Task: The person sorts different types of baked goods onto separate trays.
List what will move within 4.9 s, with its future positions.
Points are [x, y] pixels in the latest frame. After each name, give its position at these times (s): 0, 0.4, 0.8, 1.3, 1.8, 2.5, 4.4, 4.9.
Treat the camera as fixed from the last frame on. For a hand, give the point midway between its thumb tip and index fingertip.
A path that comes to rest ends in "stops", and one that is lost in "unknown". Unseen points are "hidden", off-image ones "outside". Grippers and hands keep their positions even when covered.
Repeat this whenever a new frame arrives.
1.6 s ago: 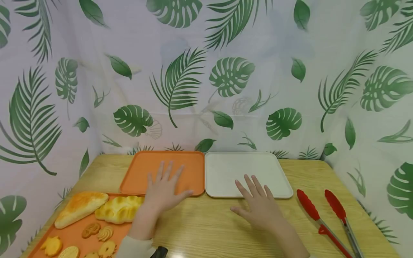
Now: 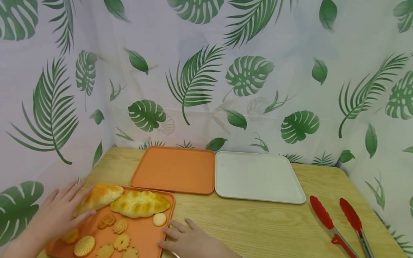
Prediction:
large orange tray: [119, 227] [136, 231] [153, 234] [178, 235] [207, 237] [238, 239] [241, 237] [241, 237]
red tongs: [347, 231] [347, 231] [347, 231] [347, 231] [347, 231] [347, 231] [351, 228] [349, 212]
croissant: [140, 204] [157, 207] [173, 209] [195, 210] [222, 214] [250, 216] stops
triangular pastry: [100, 196] [114, 202] [129, 205] [150, 208] [177, 210] [204, 211] stops
small plain round cookie: [159, 219] [177, 222] [194, 224] [218, 225] [247, 229] [277, 231] stops
pretzel-shaped cookie: [106, 221] [124, 225] [141, 229] [165, 232] [194, 235] [223, 237] [227, 236] [227, 236]
left hand: [111, 192] [111, 200] [119, 212] [143, 218] [168, 220] [195, 224] stops
right hand: [172, 243] [191, 247] [210, 249] [235, 249] [264, 252] [293, 255] [355, 232] [355, 215]

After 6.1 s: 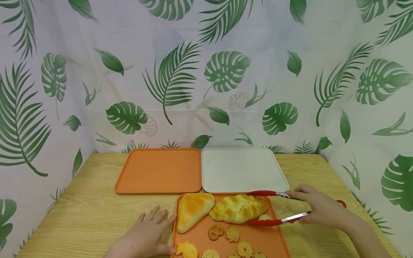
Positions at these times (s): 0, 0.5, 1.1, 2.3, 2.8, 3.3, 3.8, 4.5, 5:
red tongs: [287, 207] [288, 205] [282, 184] [212, 156] [204, 158] [215, 149] [234, 164] [238, 195] [228, 196]
croissant: [239, 209] [240, 207] [233, 183] [179, 157] [173, 162] stops
right hand: [290, 201] [293, 200] [287, 181] [225, 154] [215, 156] [227, 150] [247, 160] [251, 185] [242, 189]

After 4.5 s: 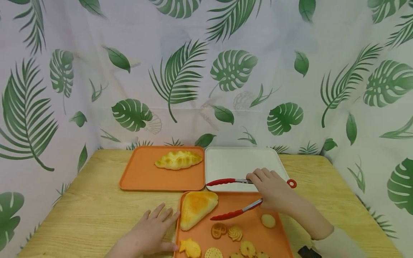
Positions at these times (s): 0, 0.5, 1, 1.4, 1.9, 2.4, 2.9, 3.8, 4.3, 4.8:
red tongs: [242, 195] [232, 196] [238, 194] [235, 181] [213, 165] [191, 157] [178, 161] [173, 165] [184, 163] [207, 161]
triangular pastry: [197, 207] [197, 207] [200, 204] [197, 188] [176, 171] [156, 162] [147, 167] [145, 172] stops
right hand: [255, 185] [246, 188] [251, 187] [250, 176] [231, 162] [209, 154] [194, 155] [191, 162] [202, 160] [226, 159]

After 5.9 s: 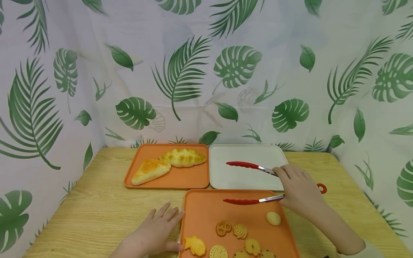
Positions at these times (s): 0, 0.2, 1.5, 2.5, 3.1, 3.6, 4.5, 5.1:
red tongs: [263, 184] [270, 188] [307, 220] [307, 220] [305, 218] [297, 205] [294, 174] [291, 157]
small plain round cookie: [274, 219] [274, 219] [274, 219] [275, 216] [273, 215] [266, 202] [264, 170] [266, 153]
right hand: [278, 179] [284, 184] [318, 219] [318, 219] [316, 215] [309, 205] [305, 174] [301, 158]

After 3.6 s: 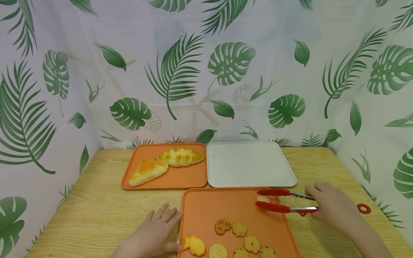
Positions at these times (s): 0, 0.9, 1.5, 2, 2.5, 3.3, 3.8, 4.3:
red tongs: [295, 201] [291, 170] [289, 153] [289, 151] [290, 151] [285, 152] [274, 166] [262, 186]
small plain round cookie: [263, 199] [261, 167] [263, 150] [266, 148] [266, 148] stops
right hand: [306, 201] [302, 170] [298, 154] [297, 152] [297, 152] [294, 155] [286, 165] [275, 183]

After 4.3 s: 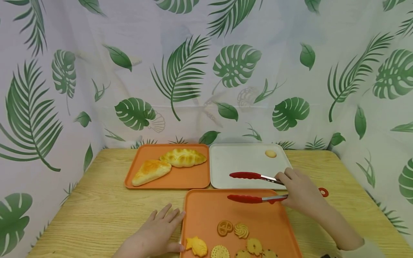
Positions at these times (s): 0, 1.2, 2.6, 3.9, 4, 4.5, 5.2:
red tongs: [265, 188] [251, 219] [269, 183] [278, 155] stops
pretzel-shaped cookie: [225, 228] [225, 228] [238, 186] [253, 156] [253, 155] stops
right hand: [279, 186] [266, 208] [282, 179] [289, 155] stops

